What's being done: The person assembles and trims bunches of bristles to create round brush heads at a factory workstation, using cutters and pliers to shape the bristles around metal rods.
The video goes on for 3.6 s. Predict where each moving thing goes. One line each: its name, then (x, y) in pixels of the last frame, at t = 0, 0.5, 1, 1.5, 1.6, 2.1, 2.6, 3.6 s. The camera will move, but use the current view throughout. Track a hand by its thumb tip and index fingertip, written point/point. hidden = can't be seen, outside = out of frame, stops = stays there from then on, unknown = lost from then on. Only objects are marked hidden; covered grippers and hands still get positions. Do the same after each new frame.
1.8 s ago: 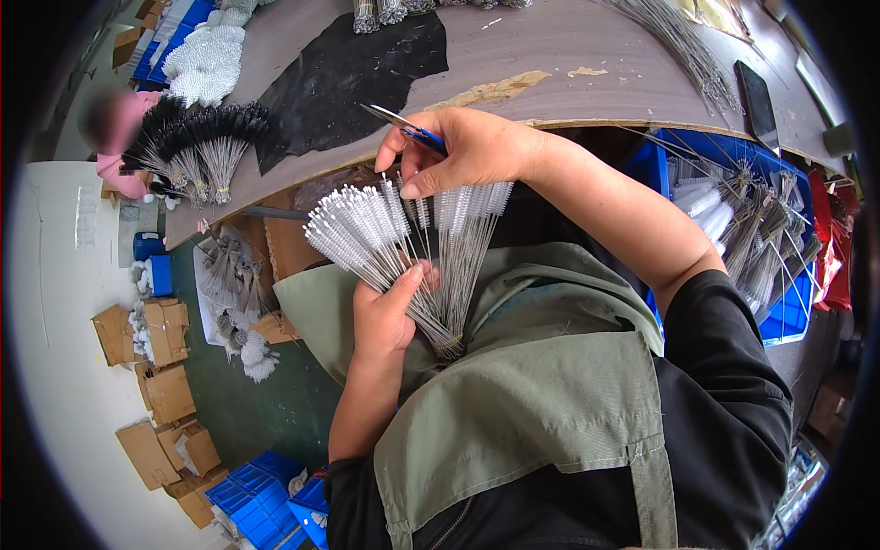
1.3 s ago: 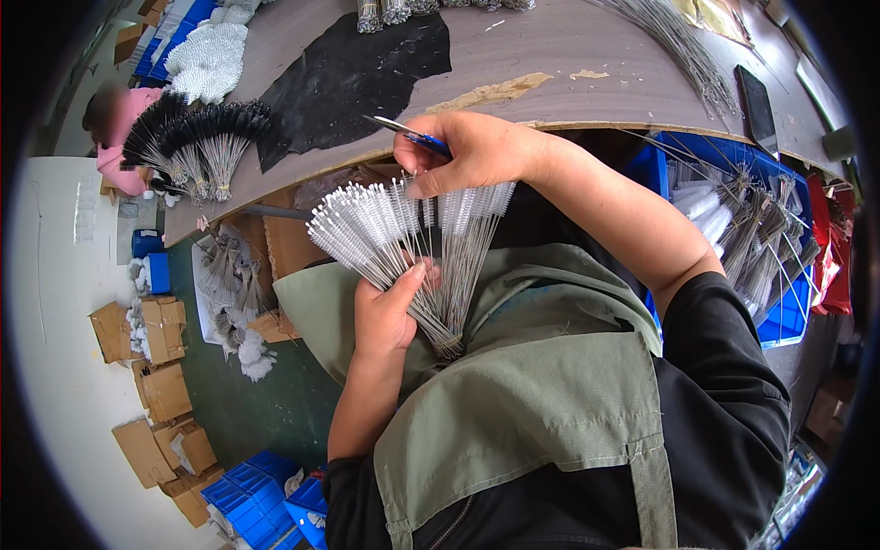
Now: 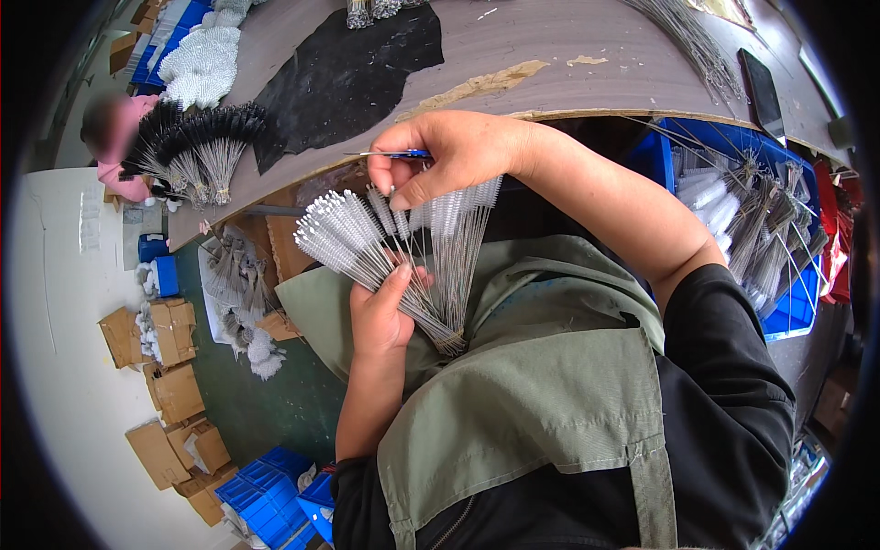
bundle of white wire brushes: (413, 250) (413, 251) (403, 252) (418, 244) (419, 242) (415, 235) (417, 232) (423, 242)
blue-handled thread snips: (400, 154) (391, 151) (396, 133) (405, 122) (404, 104) (428, 246) (426, 243) (427, 70)
left hand: (401, 269)/(394, 250) (407, 271)/(401, 252) (399, 268)/(392, 251) (414, 266)/(408, 247) (420, 266)/(413, 247) (414, 257)/(417, 240) (413, 257)/(412, 244) (420, 267)/(417, 249)
right hand: (401, 214)/(389, 196) (392, 203)/(386, 189) (396, 190)/(386, 177) (387, 177)/(388, 169) (378, 131)/(385, 130) (433, 265)/(448, 290) (427, 262)/(451, 287) (423, 102)/(415, 118)

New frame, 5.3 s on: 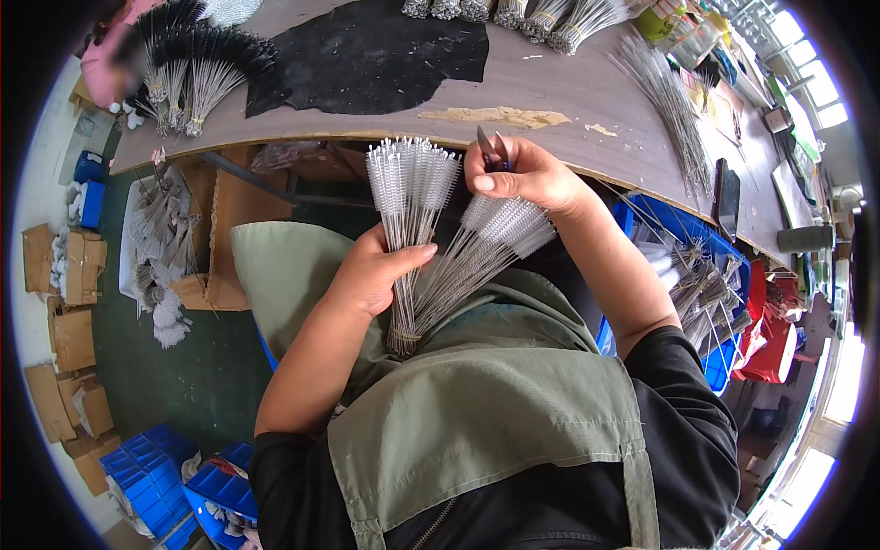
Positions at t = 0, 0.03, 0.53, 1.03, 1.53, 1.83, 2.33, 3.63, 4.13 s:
blue-handled thread snips: (494, 155) (497, 157) (500, 145) (494, 142) (505, 150) (499, 143) (490, 142) (503, 153) (466, 131)
right hand: (476, 192)/(466, 170) (478, 196)/(467, 174) (479, 194)/(475, 174) (475, 182)/(475, 174) (486, 185)/(482, 181) (476, 188)/(478, 179) (466, 183)/(446, 154) (484, 182)/(474, 184) (440, 178)/(439, 151)

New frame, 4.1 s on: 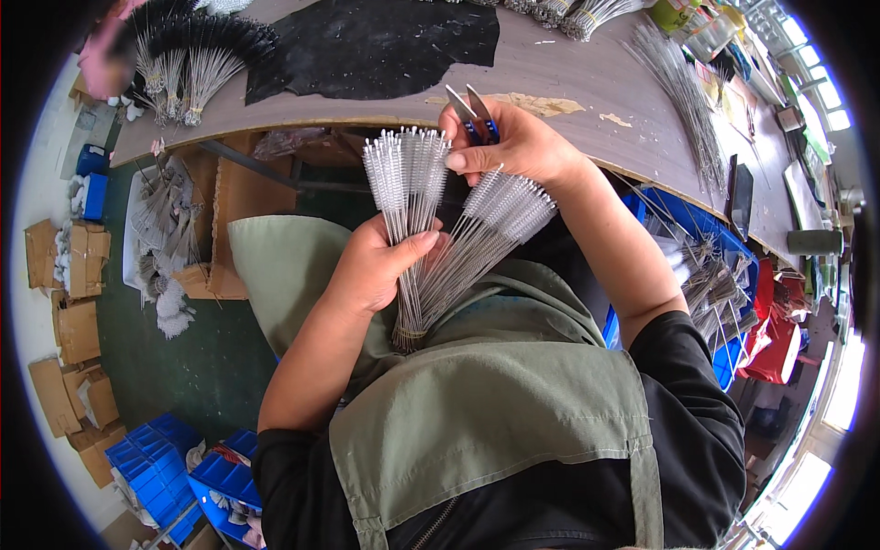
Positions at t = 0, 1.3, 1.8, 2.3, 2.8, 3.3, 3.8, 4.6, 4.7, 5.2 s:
blue-handled thread snips: (476, 118) (495, 135) (481, 218) (487, 216) (473, 220) (465, 243) (452, 234) stops
right hand: (447, 167)/(447, 139) (502, 162)/(479, 163) (473, 231)/(471, 208) (465, 228)/(463, 217) (455, 224)/(456, 217) (462, 270)/(472, 265) (450, 257)/(473, 262) (450, 253)/(468, 259) (451, 252)/(469, 259) (449, 260)/(471, 262)

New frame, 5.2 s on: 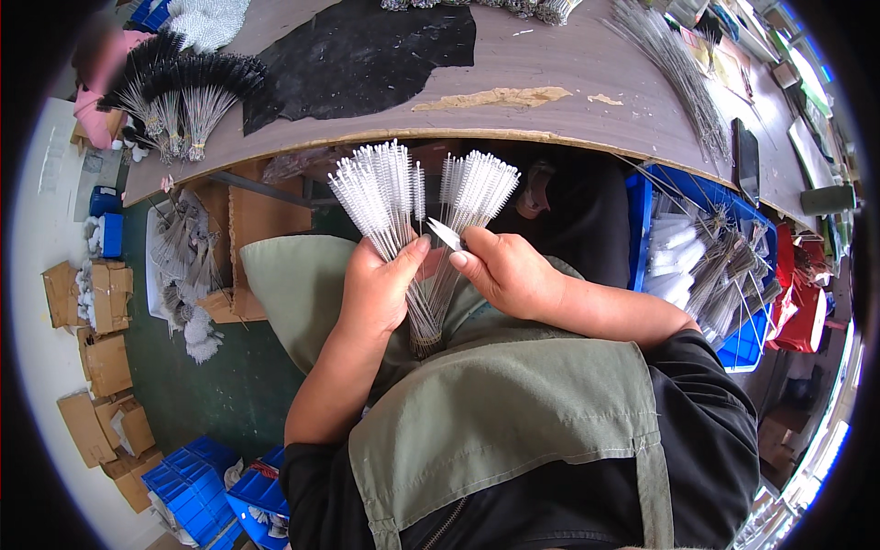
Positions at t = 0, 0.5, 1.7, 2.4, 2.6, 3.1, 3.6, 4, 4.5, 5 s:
blue-handled thread snips: (450, 238) (445, 244) (426, 113) (447, 128) (441, 126) (443, 133) (427, 117) (428, 121) (432, 123) (433, 134)
left hand: (416, 238)/(416, 233) (419, 239)/(419, 232) (400, 263)/(401, 243) (406, 264)/(404, 246) (407, 263)/(405, 245) (406, 264)/(404, 248) (399, 260)/(397, 247) stops
right hand: (452, 260)/(476, 260) (450, 266)/(474, 261) (427, 174)/(411, 150) (435, 184)/(431, 160) (434, 182)/(427, 159) (433, 180)/(432, 167) (425, 167)/(423, 150) (428, 177)/(418, 153) (442, 180)/(427, 157) (444, 180)/(422, 159)

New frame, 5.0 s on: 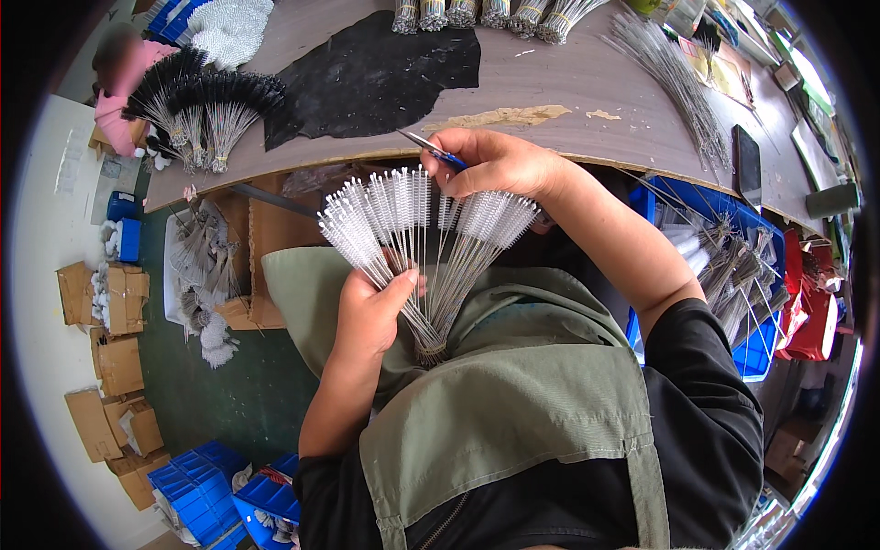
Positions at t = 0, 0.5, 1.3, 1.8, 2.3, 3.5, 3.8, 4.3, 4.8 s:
bundle of white wire brushes: (428, 249) (429, 249) (433, 248) (444, 248) (445, 248) (448, 248) (442, 250) (434, 253) (432, 251)
blue-handled thread snips: (439, 153) (443, 159) (443, 160) (433, 120) (493, 206) (436, 128) (425, 117) (436, 136) (445, 141)
left hand: (409, 271)/(407, 261) (413, 271)/(411, 263) (424, 270)/(420, 254) (442, 270)/(439, 256) (443, 268)/(443, 255) (448, 273)/(445, 260) (453, 269)/(448, 260) (430, 263)/(433, 252) (419, 263)/(422, 253)
right hand: (449, 195)/(429, 176) (442, 199)/(442, 185) (444, 195)/(435, 183) (453, 144)/(448, 141) (512, 214)/(509, 185) (453, 141)/(450, 156) (435, 150)/(427, 154) (457, 186)/(442, 168) (445, 195)/(449, 179)

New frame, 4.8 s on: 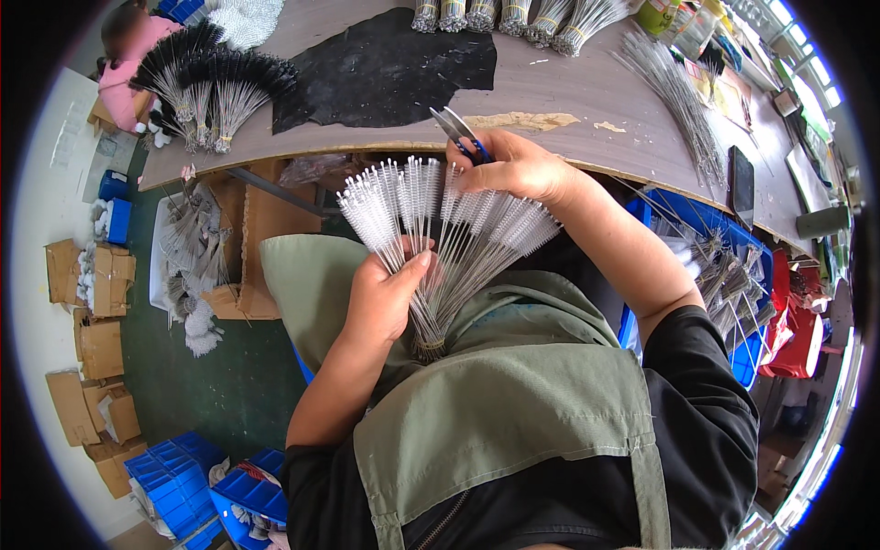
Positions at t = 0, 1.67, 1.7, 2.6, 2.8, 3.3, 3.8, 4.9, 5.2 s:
bundle of white wire brushes: (439, 245) (443, 248) (443, 248) (450, 251) (449, 253) (453, 258) (459, 259) (450, 266) (452, 269)
blue-handled thread snips: (462, 137) (452, 138) (453, 139) (458, 142) (467, 151) (484, 156) (517, 170) (500, 169) (506, 170)
left hand: (424, 257)/(427, 247) (431, 253)/(430, 232) (430, 254)/(429, 231) (426, 265)/(423, 251) (423, 268)/(423, 255) (447, 274)/(435, 255) (439, 258)/(437, 252) (427, 267)/(423, 256) (426, 268)/(420, 262)
right hand: (458, 189)/(461, 175) (450, 184)/(435, 175) (449, 180)/(434, 172) (453, 187)/(437, 169) (460, 202)/(439, 182) (479, 199)/(450, 182) (520, 197)/(502, 205) (484, 206)/(492, 201) (495, 206)/(495, 202)

